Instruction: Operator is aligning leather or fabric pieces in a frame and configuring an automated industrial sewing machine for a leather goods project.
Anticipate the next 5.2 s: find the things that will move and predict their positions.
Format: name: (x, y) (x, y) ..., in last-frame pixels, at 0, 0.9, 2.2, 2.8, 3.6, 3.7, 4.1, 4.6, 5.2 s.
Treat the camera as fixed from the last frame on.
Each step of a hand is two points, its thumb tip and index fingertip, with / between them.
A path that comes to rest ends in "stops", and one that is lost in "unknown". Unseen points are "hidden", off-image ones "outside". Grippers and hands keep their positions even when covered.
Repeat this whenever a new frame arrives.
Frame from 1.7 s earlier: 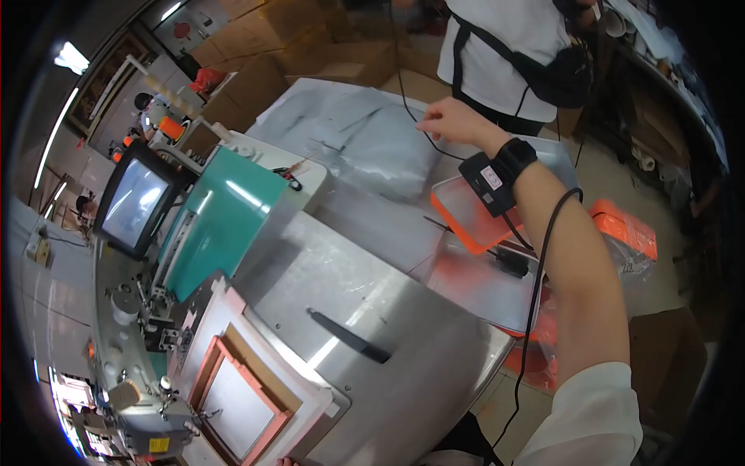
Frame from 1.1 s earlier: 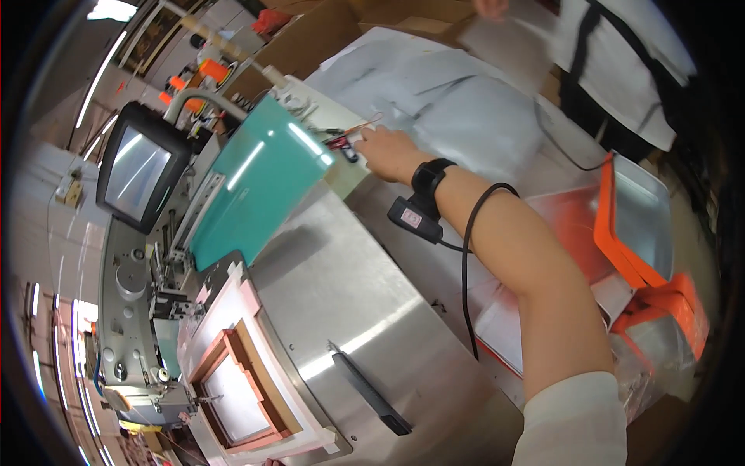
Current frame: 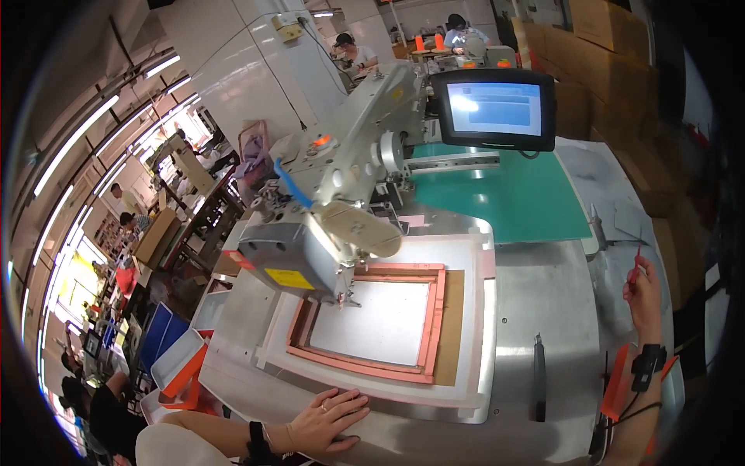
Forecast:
red thread snips: (636, 268) (405, 260) (402, 261) (389, 250) (431, 408) (441, 362) (400, 407) outside (405, 283)
orange sewing thread: hidden hidden (353, 245) (349, 235) (334, 379) (357, 374) (370, 377) (352, 269) (361, 304)
left hand: (357, 442)/(367, 409) (353, 433)/(371, 414) (172, 274)/(185, 244) (299, 225)/(311, 211) (288, 453)/(299, 453) outside outside (349, 314)/(373, 314) (328, 405)/(357, 411)
right hand: (636, 275)/(633, 262) (377, 279)/(391, 266) (373, 264)/(388, 257) (370, 269)/(378, 250) (391, 417)/(403, 413) (405, 357)/(405, 382) (351, 421)/(344, 420) outside (371, 285)/(361, 290)

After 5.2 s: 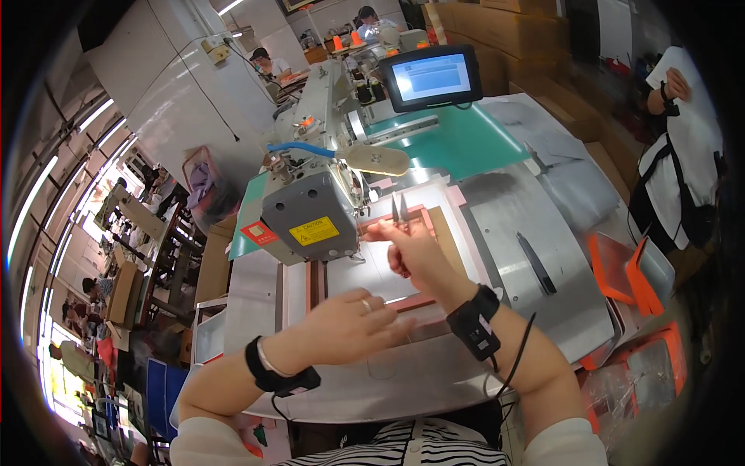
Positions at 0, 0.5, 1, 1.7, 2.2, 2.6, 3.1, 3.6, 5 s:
red thread snips: (402, 219) (420, 232) (392, 202) (415, 253) (413, 325) (379, 220) (377, 247) (391, 269) (442, 365)
orange sewing thread: (370, 250) (372, 250) (361, 209) (390, 264) (397, 331) (352, 240) (351, 261) (352, 251) (391, 360)
left hand: (381, 340)/(411, 330) (341, 218)/(364, 206) (346, 197)/(345, 194) (376, 271)/(396, 248) (390, 343)/(401, 336) (334, 276)/(336, 265) (369, 308)/(368, 288) (378, 291)/(373, 278) (377, 378)/(377, 374)
right hand: (379, 222)/(369, 234) (389, 247)/(389, 251) (362, 204)/(371, 213) (391, 265)/(394, 269) (409, 333)/(412, 329) (360, 235)/(365, 240) (359, 262)/(362, 267) (393, 279)/(395, 279) (435, 376)/(438, 358)

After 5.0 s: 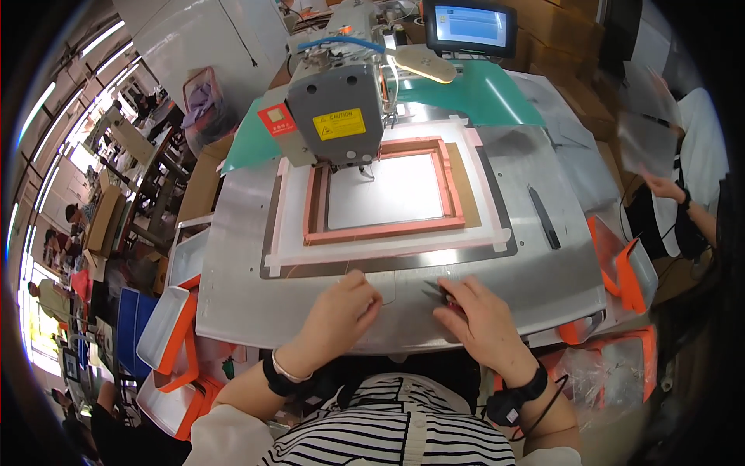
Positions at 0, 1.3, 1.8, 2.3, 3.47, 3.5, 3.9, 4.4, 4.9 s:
red thread snips: (448, 299) hidden (522, 211) stops
orange sewing thread: (387, 291) (368, 178) (367, 177) (370, 176) (375, 179) (376, 180) (378, 188) (367, 176) (364, 176)
left hand: (374, 306)/(375, 301) (362, 182)/(360, 182) (359, 184)/(357, 183) (362, 179)/(359, 180) (372, 188)/(369, 185) (372, 189)/(370, 186) (373, 194)/(369, 192) (365, 180)/(360, 179) (360, 180)/(358, 179)
right hand: (440, 310)/(445, 291) (475, 184)/(478, 171) (395, 172)/(399, 170) (392, 173)/(395, 173) (384, 180)/(383, 176) (384, 181)/(381, 176) (382, 188)/(385, 185) stops

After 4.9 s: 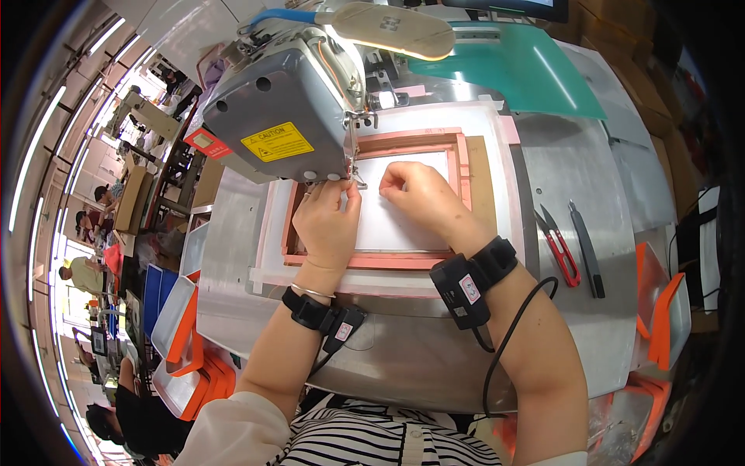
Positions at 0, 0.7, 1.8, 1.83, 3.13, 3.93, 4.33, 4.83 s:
orange sewing thread: (354, 182) (362, 176) (423, 344) (423, 345) (349, 235) (359, 238) (366, 255) (365, 268)
left hand: (350, 187)/(346, 187) (355, 185)/(349, 187) (412, 313)/(428, 303) (412, 322)/(426, 313) (329, 256)/(326, 255) (345, 257)/(341, 256) (353, 270)/(350, 267) (353, 286)/(353, 280)
right hand: (383, 192)/(389, 189) (364, 179)/(362, 168) (448, 374)/(430, 371) (449, 378)/(430, 376) (564, 17)/(558, 11) (559, 21)/(555, 14) (556, 24)/(553, 17) outside

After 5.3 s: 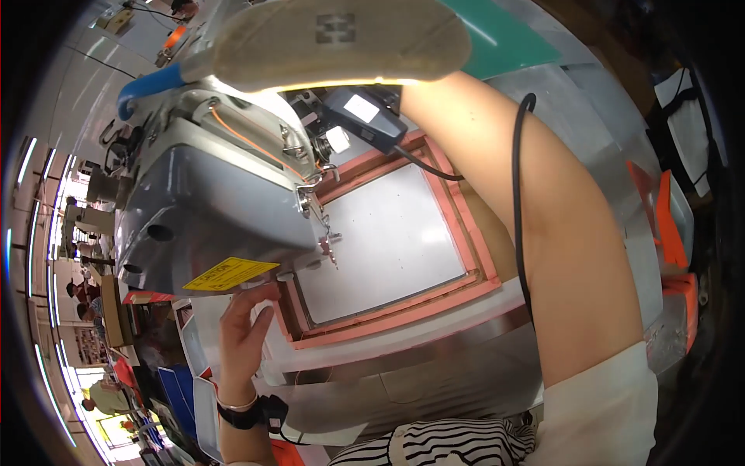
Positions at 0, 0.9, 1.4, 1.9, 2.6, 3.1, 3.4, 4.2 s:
orange sewing thread: (305, 273) (323, 241) (325, 243) (351, 279) (394, 334) (391, 360) (392, 361) (411, 367)
sewing machine handwheel: hidden hidden (277, 8) (260, 27) (293, 18) (293, 18) (293, 18) hidden
left hand: (282, 314)/(281, 301) (326, 242)/(332, 225) (325, 249)/(335, 230) (307, 263)/(308, 252) (390, 366)/(393, 355) (389, 389)/(395, 378) (392, 390)/(398, 380) (404, 386)/(409, 376)
right hand: (267, 33)/(276, 1) (248, 10)/(264, 21) (246, 18)/(270, 12) (251, 29)/(255, 4) (447, 24)/(454, 9) (417, 7)/outside (401, 7)/outside (549, 253)/(545, 213)

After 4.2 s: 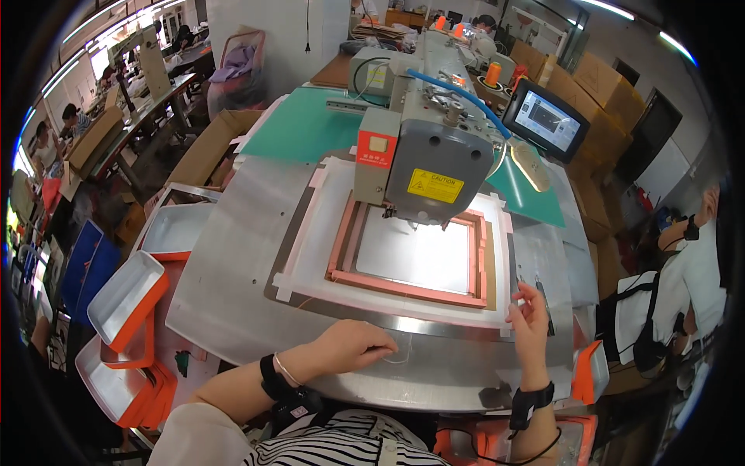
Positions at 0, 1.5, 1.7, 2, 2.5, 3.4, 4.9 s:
red thread snips: (520, 283) (520, 283) (520, 283) (520, 283) (520, 283) (520, 283) (465, 311)
orange sewing thread: (400, 341) hidden hidden hidden hidden (418, 352) (434, 293)
left hand: (386, 355)/(391, 351) (390, 358)/(395, 354) (373, 345)/(377, 341) (355, 334)/(362, 330) (372, 357)/(375, 354) (401, 380)/(418, 374) (423, 297)/(427, 293)
right hand: (514, 308)/(520, 284) (533, 319)/(542, 307) (521, 308)/(529, 301) (511, 317)/(518, 309) (515, 329)/(530, 313) (452, 340)/(450, 330) (466, 314)/(465, 303)

